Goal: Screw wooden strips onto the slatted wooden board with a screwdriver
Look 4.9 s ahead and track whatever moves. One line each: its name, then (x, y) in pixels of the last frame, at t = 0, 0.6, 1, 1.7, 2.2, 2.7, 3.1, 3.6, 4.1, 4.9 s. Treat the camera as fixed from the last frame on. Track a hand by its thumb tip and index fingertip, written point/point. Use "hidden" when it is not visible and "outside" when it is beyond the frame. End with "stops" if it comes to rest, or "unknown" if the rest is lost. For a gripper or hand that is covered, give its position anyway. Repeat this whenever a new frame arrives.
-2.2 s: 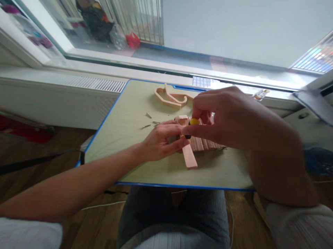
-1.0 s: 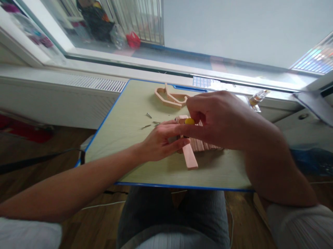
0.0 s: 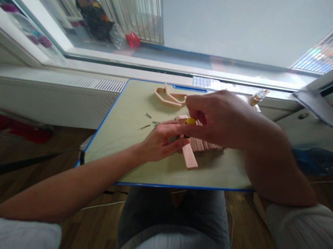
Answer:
left hand: (190, 143)/(191, 139) (189, 144)/(193, 139) (190, 143)/(191, 138) (191, 144)/(191, 141) (190, 143)/(191, 140) (189, 142)/(193, 140) (189, 143)/(194, 140) (191, 146)/(194, 136) (190, 143)/(193, 139) (181, 147)/(189, 137)
right hand: (180, 128)/(192, 123) (194, 128)/(191, 127) (181, 127)/(198, 126) (195, 129)/(187, 130) (185, 126)/(200, 126) (192, 134)/(188, 128) (190, 129)/(194, 127) (186, 125)/(204, 124) (192, 133)/(187, 123) (181, 127)/(195, 126)

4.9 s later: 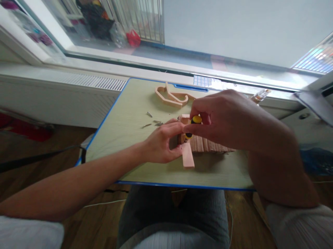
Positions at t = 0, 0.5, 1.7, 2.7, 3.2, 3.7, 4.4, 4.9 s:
yellow and black screwdriver: (191, 129) (193, 129) (191, 130) (191, 128) (189, 132) (190, 128) (200, 112) (211, 108)
slatted wooden board: (205, 141) (205, 143) (207, 141) (204, 148) (206, 142) (203, 146) (201, 140) (204, 136)
curved wooden hook strip: (187, 148) (187, 148) (184, 149) (186, 154) (186, 153) (186, 155) (183, 145) (183, 141)
left hand: (182, 147)/(191, 136) (183, 148)/(194, 135) (191, 144)/(191, 138) (192, 148)/(189, 140) (194, 144)/(188, 141) (193, 145)/(187, 141) (181, 141)/(189, 130) (154, 49)/(157, 50)
right hand: (183, 126)/(196, 125) (183, 125)/(199, 124) (198, 127)/(195, 128) (179, 130)/(199, 133) (196, 133)/(193, 133) (189, 131)/(200, 130) (187, 124)/(193, 121) (207, 103)/(210, 111)

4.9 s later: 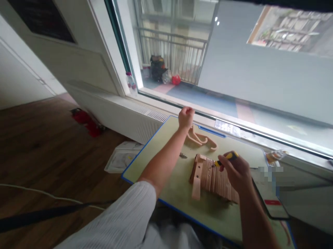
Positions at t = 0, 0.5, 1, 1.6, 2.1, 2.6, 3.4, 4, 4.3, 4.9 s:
yellow and black screwdriver: (222, 160) (229, 160) (234, 163) (238, 162) (235, 164) (228, 168) (224, 167) (229, 167) (226, 179) (222, 179)
curved wooden hook strip: (194, 140) (192, 139) (192, 134) (224, 179) (220, 184) (214, 185) (211, 183) stops
left hand: (193, 111)/(195, 111) (189, 131)/(186, 128) (187, 124)/(185, 127) (227, 158)/(219, 156) (204, 165)/(207, 156) (203, 162)/(204, 160) (203, 161)/(205, 158) (198, 161)/(203, 156) stops
right hand: (220, 157)/(221, 162) (225, 153)/(226, 160) (232, 156)/(233, 160) (225, 160)/(224, 153) (225, 162)/(225, 159) (218, 169)/(217, 163) (217, 167)/(214, 161) (222, 168)/(219, 159) (215, 181)/(211, 172) (212, 180)/(209, 171)

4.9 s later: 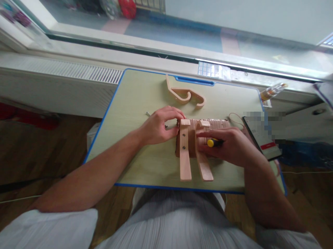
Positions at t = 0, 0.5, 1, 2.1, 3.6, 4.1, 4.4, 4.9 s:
yellow and black screwdriver: (214, 143) (228, 141) (235, 129) (220, 138) (206, 138) (208, 142) (206, 141) (213, 138)
curved wooden hook strip: (184, 148) (188, 158) stops
left hand: (180, 129)/(185, 124) (160, 109)/(163, 106) (159, 125)/(159, 125) (202, 140)/(203, 139) (195, 137)/(197, 136) (196, 138)/(198, 136) (196, 138)/(197, 136) (196, 137)/(201, 136)
right hand: (202, 147)/(196, 137) (212, 150)/(218, 151) (216, 134)/(225, 138) (212, 142)/(206, 138) (199, 143)/(208, 140) (200, 144)/(213, 147) (196, 142)/(209, 147) (206, 142)/(205, 137)

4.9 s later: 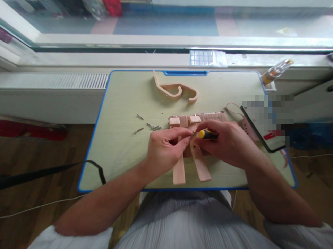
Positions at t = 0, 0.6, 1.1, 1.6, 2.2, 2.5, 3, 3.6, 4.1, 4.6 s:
yellow and black screwdriver: (208, 135) (205, 134) (207, 133) (208, 131) (204, 134) (202, 134) (203, 133) (200, 134) (202, 133) (211, 132)
left hand: (188, 136)/(193, 134) (193, 135)/(196, 133) (193, 135)/(196, 133) (191, 136)/(191, 134) (192, 139)/(189, 134) (192, 143)/(188, 129) (192, 142)/(187, 127) stops
right hand: (200, 140)/(198, 134) (198, 139)/(197, 128) (201, 139)/(197, 131) (201, 134)/(198, 133) (200, 136)/(194, 130) (196, 138)/(193, 130) (199, 138)/(193, 134) (199, 138)/(190, 131) (197, 137)/(191, 131) (200, 138)/(194, 130)

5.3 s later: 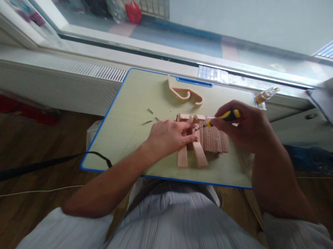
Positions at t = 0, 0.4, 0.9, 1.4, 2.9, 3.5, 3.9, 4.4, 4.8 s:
yellow and black screwdriver: (221, 118) (220, 118) (219, 122) (220, 122) (214, 115) (212, 116) (207, 121) (211, 120) (210, 120)
right hand: (212, 122)/(217, 119) (211, 121)/(217, 120) (211, 128)/(215, 123) (212, 128)/(216, 123) (213, 121)/(210, 119) (211, 120)/(211, 117) (207, 122)/(211, 119) (217, 126)/(210, 119) (212, 122)/(208, 116)

